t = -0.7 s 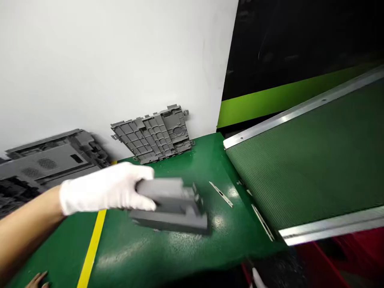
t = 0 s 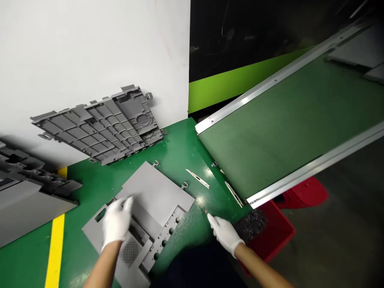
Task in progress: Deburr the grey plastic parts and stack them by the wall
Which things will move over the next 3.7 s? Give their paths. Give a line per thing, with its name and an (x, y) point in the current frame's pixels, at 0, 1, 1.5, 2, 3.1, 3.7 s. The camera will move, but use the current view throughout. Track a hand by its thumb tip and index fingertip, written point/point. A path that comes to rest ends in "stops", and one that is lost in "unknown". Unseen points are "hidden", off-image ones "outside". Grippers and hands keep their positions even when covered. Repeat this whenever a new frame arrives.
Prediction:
grey plastic panel with vents: (141, 224) (145, 221) (147, 222) (146, 221) (145, 219) (151, 222)
black-handled side cutters: (206, 212) (191, 203) (191, 202) (190, 200) (202, 204) (207, 216)
left hand: (136, 200)/(135, 199) (194, 193)/(190, 194) (193, 189)/(190, 188) (194, 194)/(187, 196) (204, 186)/(198, 194) (164, 162)/(159, 169)
right hand: (210, 215)/(213, 230) (191, 205)/(195, 214) (190, 203)/(195, 212) (188, 206)/(193, 210) (205, 204)/(204, 221) (204, 218)/(206, 224)

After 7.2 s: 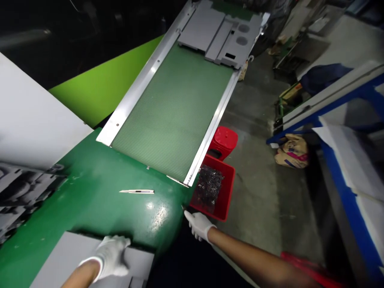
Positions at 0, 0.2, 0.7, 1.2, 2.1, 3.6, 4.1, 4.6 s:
grey plastic panel with vents: (96, 264) outside outside hidden outside outside outside hidden
black-handled side cutters: (185, 210) (178, 211) (152, 229) stops
slim silver utility knife: (137, 191) (137, 191) (132, 201) (124, 214) hidden hidden hidden outside
left hand: (130, 260)/(129, 252) (100, 287)/(100, 275) unknown
right hand: (185, 211)/(189, 227) (176, 213)/(182, 222) (135, 210)/(140, 202) (119, 224)/(123, 225) unknown

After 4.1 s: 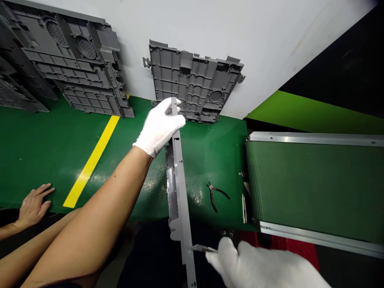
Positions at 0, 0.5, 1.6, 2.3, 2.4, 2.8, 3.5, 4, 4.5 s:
grey plastic panel with vents: (179, 196) (176, 193) (169, 177) (170, 177) (170, 176) (171, 176) (170, 177) (168, 171) (168, 170)
slim silver utility knife: hidden (224, 204) (181, 124) (182, 127) (183, 127) (183, 129) (185, 109) (171, 116) (179, 127)
left hand: (180, 124)/(184, 107) (180, 113)/(180, 109) (170, 88)/(175, 109) (171, 87)/(175, 109) (171, 86)/(175, 109) (171, 87)/(176, 109) (170, 88)/(174, 109) (170, 87)/(173, 108) (167, 86)/(172, 108)

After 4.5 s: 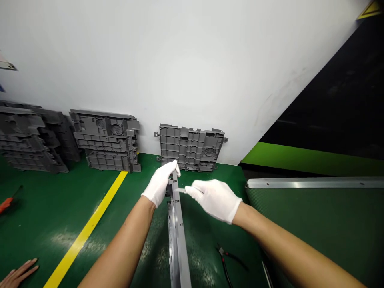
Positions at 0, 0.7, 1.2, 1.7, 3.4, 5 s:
grey plastic panel with vents: (178, 234) hidden hidden (161, 222) (188, 268) (188, 270)
slim silver utility knife: (185, 191) (222, 241) (249, 203) (210, 213) outside hidden
right hand: (187, 190)/(200, 203) (219, 235)/(214, 241) (238, 221)/(244, 213) (207, 236)/(216, 225) outside unknown

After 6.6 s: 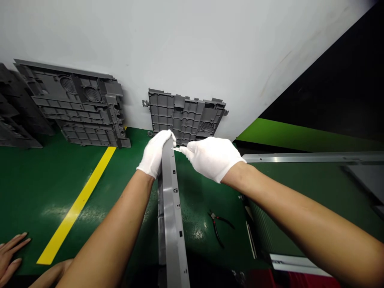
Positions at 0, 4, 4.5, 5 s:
grey plastic panel with vents: (172, 218) (71, 137) stops
grey plastic panel with hooks: (185, 117) (166, 165) (163, 158) (164, 171)
slim silver utility knife: (181, 150) hidden (270, 167) (214, 156)
left hand: (173, 132)/(175, 141) (179, 177)/(178, 176) (175, 158)/(170, 160) (174, 168)/(158, 171)

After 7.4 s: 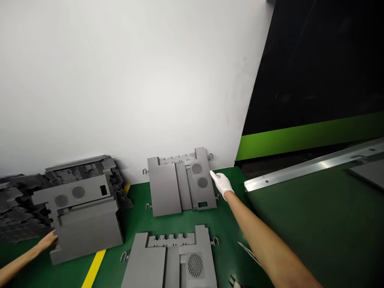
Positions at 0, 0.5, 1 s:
grey plastic panel with hooks: (170, 262) (170, 262) outside
grey plastic panel with hooks: (181, 182) (177, 177) (176, 169)
right hand: (212, 173)/(215, 176) (200, 160)/(201, 170) (228, 214)/(228, 215)

